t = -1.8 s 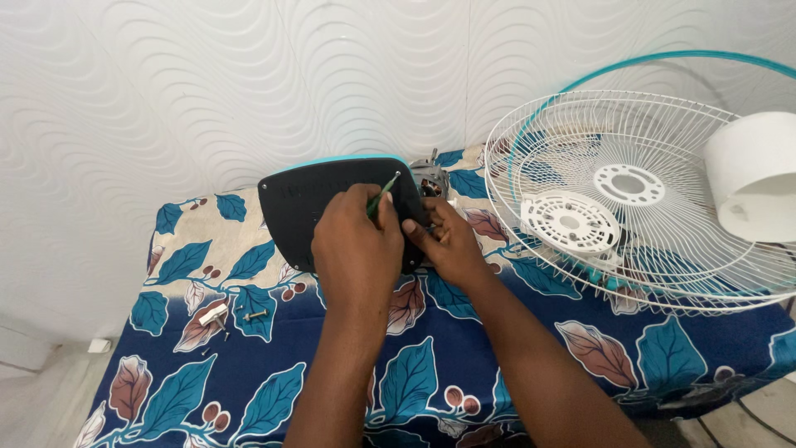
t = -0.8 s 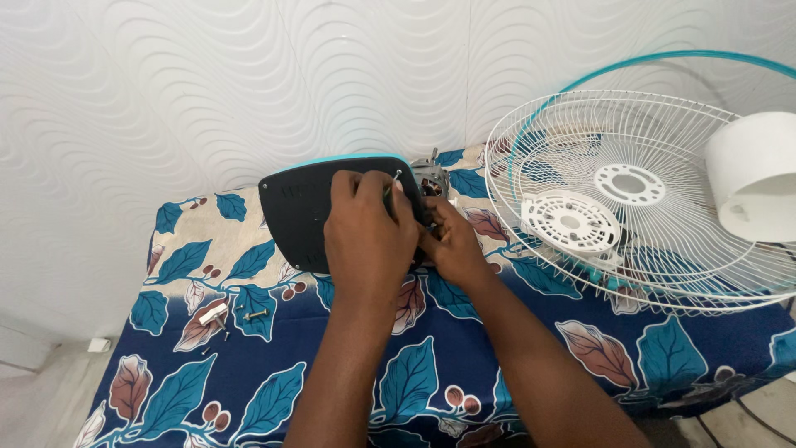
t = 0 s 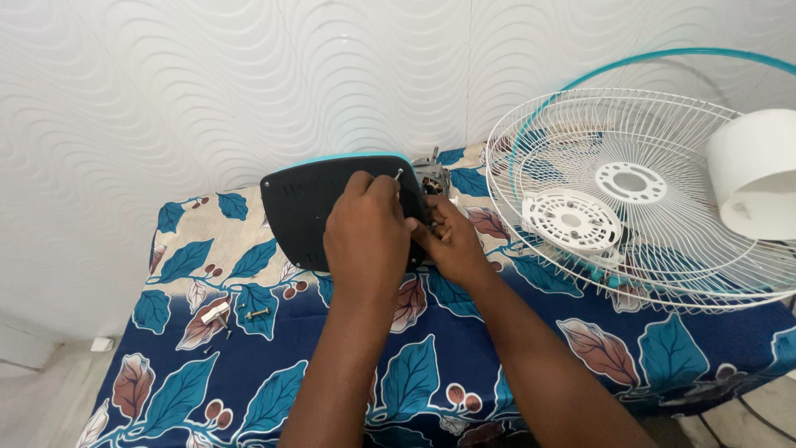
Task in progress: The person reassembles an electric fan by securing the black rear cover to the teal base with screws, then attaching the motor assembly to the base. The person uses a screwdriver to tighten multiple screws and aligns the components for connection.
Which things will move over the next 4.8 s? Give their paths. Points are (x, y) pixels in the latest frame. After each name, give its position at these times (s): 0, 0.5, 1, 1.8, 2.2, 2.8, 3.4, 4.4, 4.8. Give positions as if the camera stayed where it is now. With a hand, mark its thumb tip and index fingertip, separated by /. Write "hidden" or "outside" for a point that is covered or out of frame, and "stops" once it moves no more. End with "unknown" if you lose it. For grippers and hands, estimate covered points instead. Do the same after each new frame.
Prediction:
teal fan base with black bottom cover: (328, 209) (325, 209) (329, 211) (327, 209) (327, 211) (327, 212) (326, 211) (324, 213) (294, 201)
green screwdriver: (397, 178) (383, 193) (393, 181) (385, 197) (393, 182) (395, 179) (392, 180) (370, 194) (317, 201)
left hand: (406, 211)/(393, 196) (374, 194)/(384, 185) (393, 196)/(388, 197) (381, 189)/(403, 189) (390, 182)/(403, 199) (391, 196)/(388, 206) (392, 189)/(390, 204) (419, 211)/(367, 195) (359, 221)/(300, 183)
right hand: (410, 225)/(413, 204) (406, 222)/(410, 204) (407, 229)/(409, 204) (407, 226)/(410, 202) (405, 231)/(410, 202) (409, 235)/(411, 203) (405, 232)/(411, 206) (402, 243)/(406, 212) (414, 226)/(414, 218)

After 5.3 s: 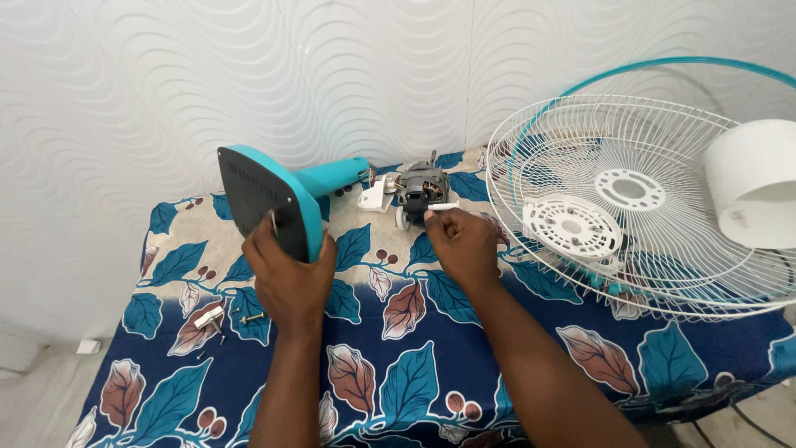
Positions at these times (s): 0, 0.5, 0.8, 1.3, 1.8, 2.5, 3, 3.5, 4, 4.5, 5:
teal fan base with black bottom cover: (280, 199) (251, 199) (228, 202) (230, 209) (229, 217) (210, 214) (207, 217) (207, 216) (204, 214) (219, 212) (217, 217)
green screwdriver: (274, 223) hidden hidden hidden (290, 231) (278, 226) (276, 228) (280, 225) (284, 223) stops
fan motor assembly with white bracket: (419, 189) (419, 189) (419, 189) (419, 189) (419, 189) (419, 189) (422, 174) (428, 183) (437, 178) stops
left hand: (326, 235)/(263, 215) (269, 241)/(223, 226) (227, 242)/(173, 242) (211, 255)/(146, 266) (325, 214)/(315, 235) (311, 200)/(310, 212) (311, 202)/(305, 216) (311, 199)/(306, 210) (313, 199)/(308, 212) (323, 204)/(316, 214) (324, 204)/(310, 215)
right hand: (426, 216)/(436, 228) (432, 212)/(464, 223) (428, 215)/(471, 198) (425, 222)/(449, 183) (402, 242)/(404, 227) (400, 240)/(406, 197) (432, 214)/(433, 197) (377, 219)/(387, 197) (370, 209)/(400, 199) (379, 210)/(397, 201) (394, 209)/(394, 194)

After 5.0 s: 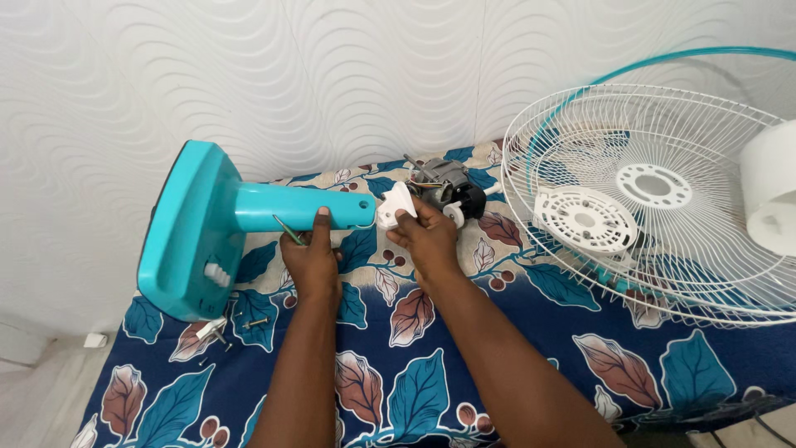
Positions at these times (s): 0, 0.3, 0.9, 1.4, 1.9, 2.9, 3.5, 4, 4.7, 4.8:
green screwdriver: (290, 230) (295, 230) (311, 227) (308, 224) (310, 222) (311, 218) (314, 216) (304, 217) (301, 218) (296, 218)
fan motor assembly with white bracket: (439, 189) (440, 189) (444, 192) (443, 190) (444, 190) (438, 188) (435, 192) (430, 184) (424, 195) (422, 194)
left hand: (325, 209)/(311, 220) (333, 206)/(313, 221) (353, 213)/(319, 219) (351, 209)/(319, 216) (352, 207)/(324, 212) (353, 203)/(337, 206) (352, 199)/(340, 201) (344, 198)/(323, 197) (336, 195)/(319, 197) (334, 195)/(317, 197)
right hand: (398, 213)/(399, 197) (396, 212)/(398, 195) (376, 217)/(400, 198) (377, 219)/(399, 193) (375, 217)/(399, 192) (383, 211)/(390, 186) (381, 208)/(386, 181) (396, 215)/(404, 191) (419, 217)/(437, 176) (417, 210)/(435, 172)

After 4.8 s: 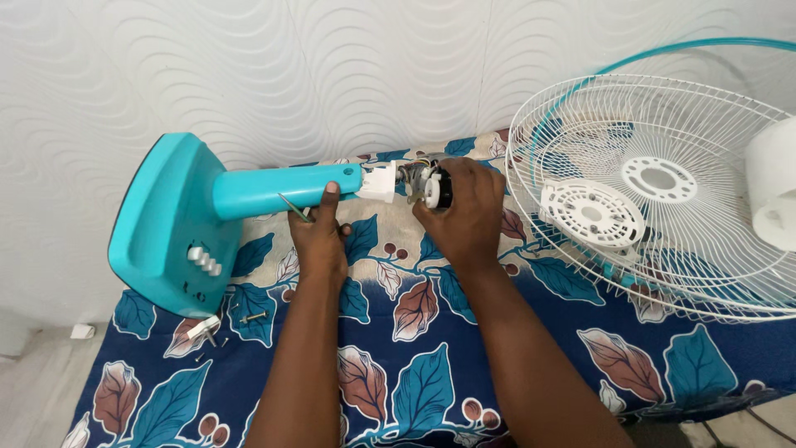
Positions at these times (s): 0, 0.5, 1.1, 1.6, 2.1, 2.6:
fan motor assembly with white bracket: (428, 184) (436, 171) (436, 165) (437, 161) (433, 161) (435, 167)
right hand: (422, 200)/(442, 160) (426, 184)/(459, 165) (428, 179)/(470, 135) (433, 175)/(474, 141) (435, 178)/(465, 161) (432, 185)/(460, 158)

